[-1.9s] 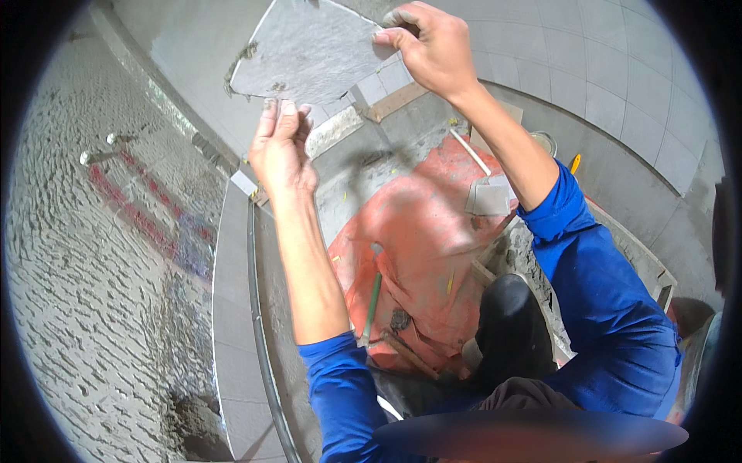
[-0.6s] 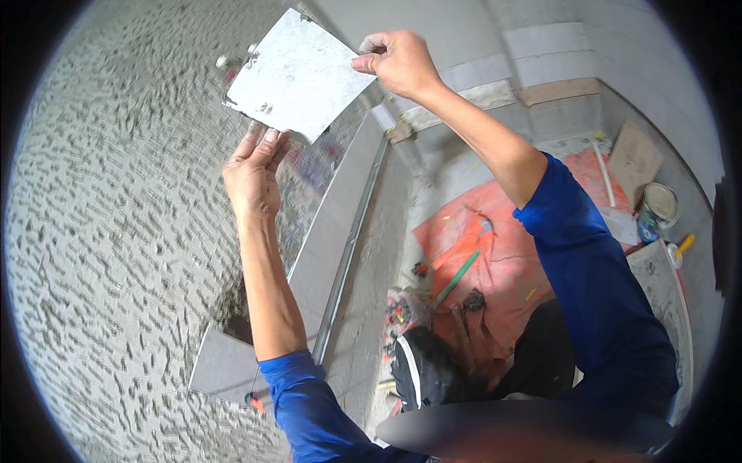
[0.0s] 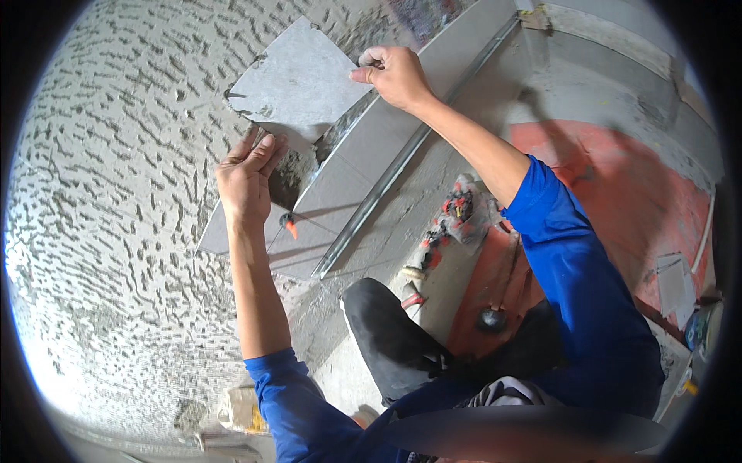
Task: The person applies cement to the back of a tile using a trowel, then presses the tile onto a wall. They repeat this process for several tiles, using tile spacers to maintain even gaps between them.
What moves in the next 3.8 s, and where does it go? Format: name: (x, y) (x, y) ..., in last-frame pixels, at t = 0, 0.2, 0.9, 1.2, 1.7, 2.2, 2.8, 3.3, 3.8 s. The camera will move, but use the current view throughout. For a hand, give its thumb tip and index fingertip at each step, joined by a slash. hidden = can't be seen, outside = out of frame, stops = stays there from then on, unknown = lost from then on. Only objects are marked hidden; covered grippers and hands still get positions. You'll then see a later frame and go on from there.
gray square tile: (298, 81) (284, 115) (288, 129) (276, 119) (259, 131) (259, 132) (276, 142) (293, 118) (291, 118)
left hand: (265, 139)/(260, 129) (258, 169)/(253, 159) (256, 178)/(250, 167) (225, 140)/(226, 136) (214, 122)/(210, 113) (214, 119)/(216, 108) (236, 122)/(234, 113) (245, 97)/(250, 91) (242, 104)/(244, 93)
right hand: (351, 73)/(361, 68) (331, 100)/(341, 95) (336, 121)/(346, 119) (325, 129)/(333, 133) (289, 161)/(297, 168) (278, 172)/(284, 180) (291, 187)/(297, 194) (308, 166)/(316, 174) (311, 164)/(317, 171)

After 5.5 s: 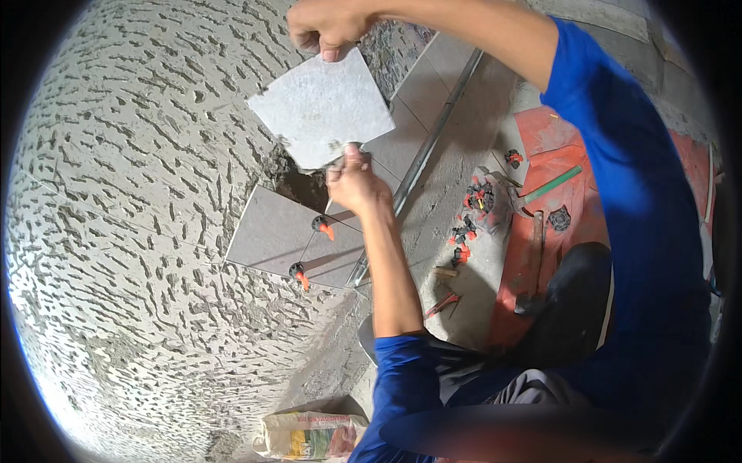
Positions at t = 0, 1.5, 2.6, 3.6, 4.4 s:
gray square tile: (322, 109) (324, 145) (336, 132) (307, 153) (307, 151)
left hand: (348, 143)/(346, 147) (305, 184)/(293, 191) (311, 169)/(301, 175) (287, 188)/(281, 191) (285, 189)/(279, 192)
right hand: (337, 51)/(335, 43) (366, 128)/(372, 122) (385, 119)/(394, 117) (341, 134)/(347, 125) (344, 133)/(353, 125)

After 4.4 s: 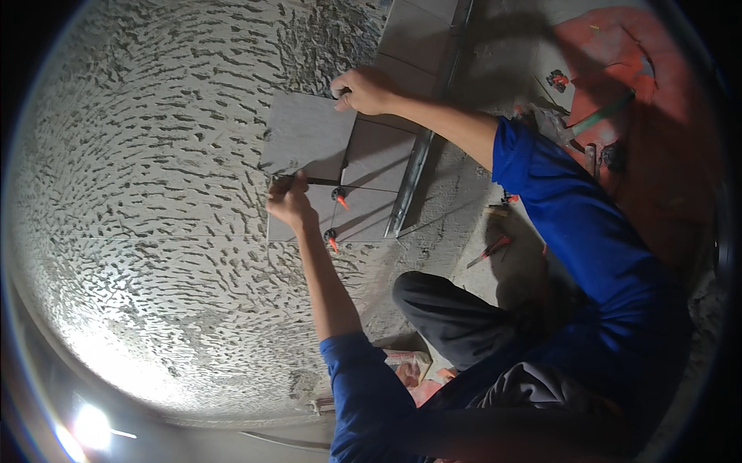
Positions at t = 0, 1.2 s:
gray square tile: (308, 137) (289, 113)
left hand: (302, 172)/(296, 177) (278, 155)/(268, 156)
right hand: (337, 108)/(344, 97) (332, 82)/(340, 74)

